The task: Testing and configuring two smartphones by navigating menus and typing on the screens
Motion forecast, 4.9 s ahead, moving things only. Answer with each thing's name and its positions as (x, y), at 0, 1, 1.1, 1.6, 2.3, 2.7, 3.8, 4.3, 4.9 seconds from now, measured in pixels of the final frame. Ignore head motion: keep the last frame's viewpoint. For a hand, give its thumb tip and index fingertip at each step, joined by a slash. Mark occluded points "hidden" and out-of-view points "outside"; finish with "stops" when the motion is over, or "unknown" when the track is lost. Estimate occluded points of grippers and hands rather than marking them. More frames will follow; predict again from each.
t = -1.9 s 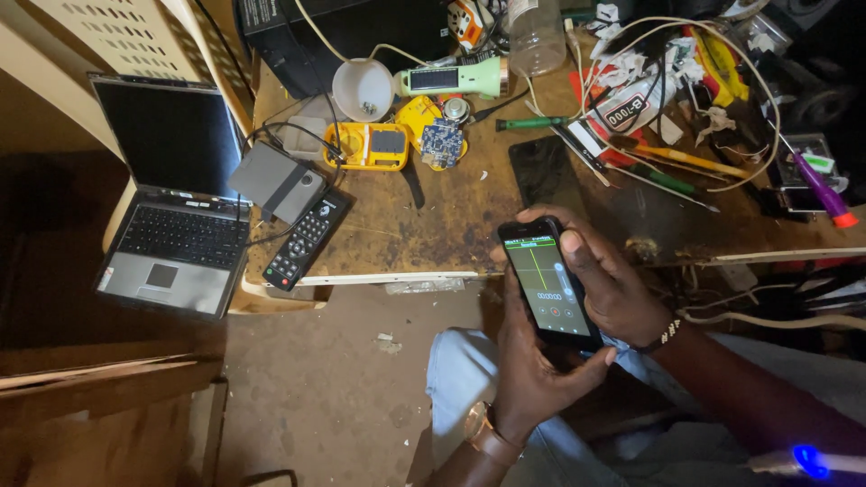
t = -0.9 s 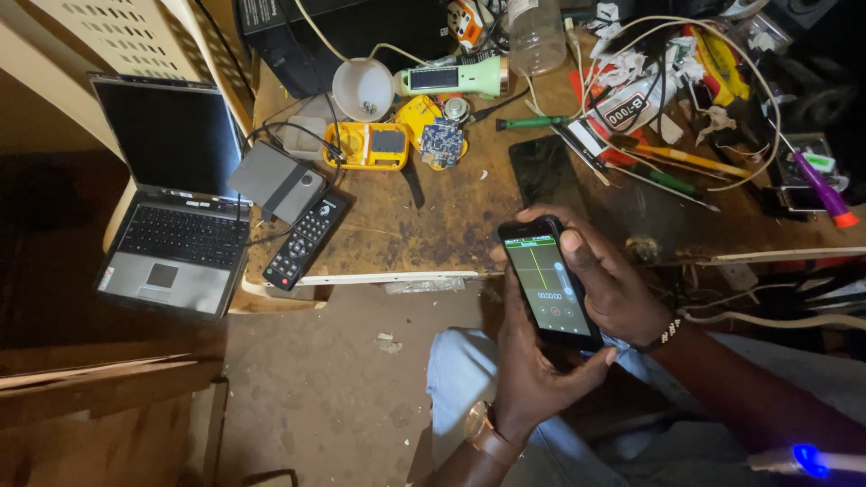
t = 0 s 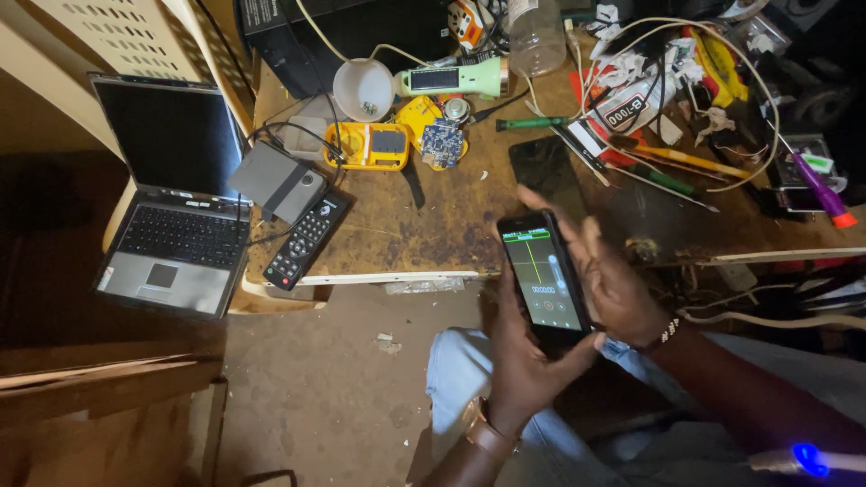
black smartphone with lit screen: (543, 280) (491, 246) (492, 247) (494, 247) (495, 247) (495, 247) (481, 265) (467, 275) (445, 320)
left hand: (602, 336)/(512, 248) (434, 290)/(462, 234) (436, 291)/(463, 234) (440, 291)/(468, 234) (446, 291)/(468, 238) (444, 295)/(460, 245) (414, 280)/(440, 241) (388, 276)/(448, 230) (363, 271)/(442, 259)
right hand: (593, 224)/(521, 196) (532, 285)/(535, 203) (525, 293)/(534, 199) (512, 295)/(529, 193) (525, 290)/(546, 184) (528, 289)/(549, 182) (499, 346)/(510, 248) (513, 341)/(482, 331) (503, 372)/(477, 373)

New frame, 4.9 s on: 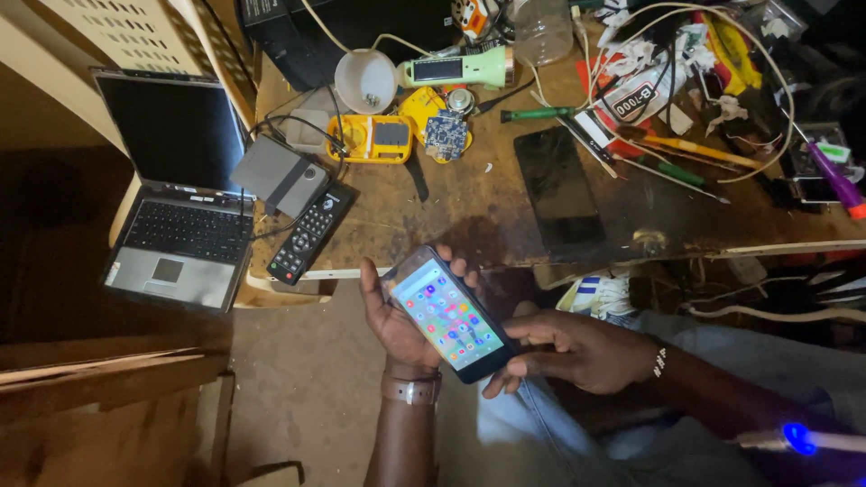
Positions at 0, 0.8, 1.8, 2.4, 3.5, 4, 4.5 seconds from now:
black smartphone with lit screen: (448, 315) (453, 305) (460, 311) stops
left hand: (365, 266)/(445, 254) (381, 259)/(450, 248) (407, 263)/(463, 254) (409, 262)/(467, 263) stops
right hand: (507, 368)/(481, 368) (537, 392)/(498, 338) (603, 372)/(564, 291) (595, 373)/(563, 300) (599, 381)/(563, 303) (595, 376)/(563, 305) (594, 375)/(564, 302)

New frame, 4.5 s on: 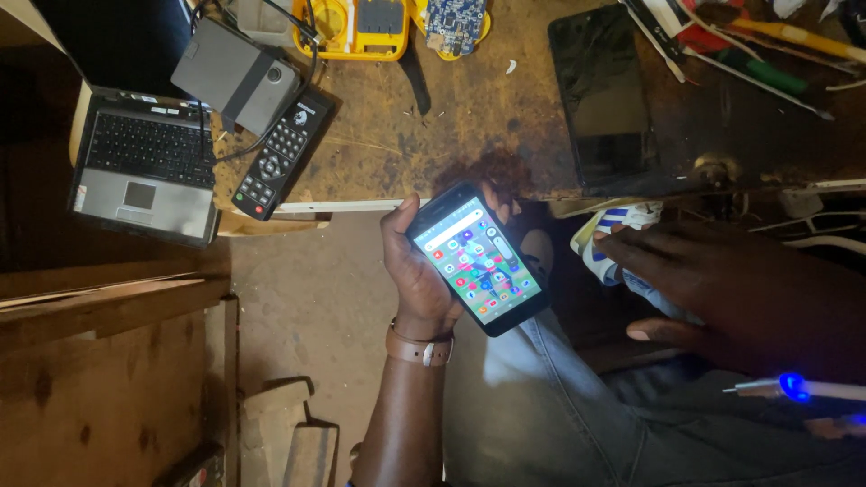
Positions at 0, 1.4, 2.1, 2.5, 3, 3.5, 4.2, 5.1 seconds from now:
right hand: (630, 334)/(600, 245) (631, 333)/(598, 248) (634, 335)/(598, 246) (634, 334)/(599, 244) (637, 337)/(599, 246) (636, 337)/(600, 245) (582, 351)/(565, 254) (559, 362)/(551, 276)

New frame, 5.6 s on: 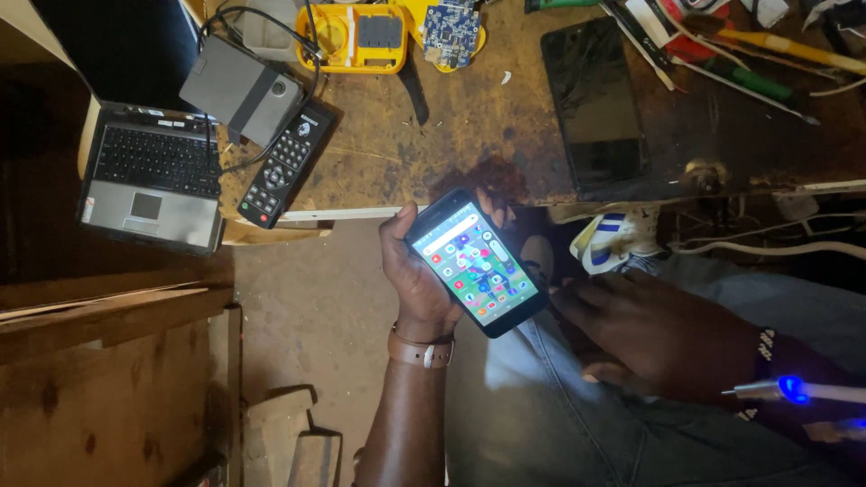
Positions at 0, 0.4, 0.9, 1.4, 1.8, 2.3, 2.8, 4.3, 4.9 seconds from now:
left hand: (407, 207)/(481, 198) (409, 209)/(476, 196) (409, 209)/(463, 201) (409, 209)/(480, 196) (411, 208)/(464, 199) (410, 211)/(460, 199) (410, 211)/(480, 202) stops

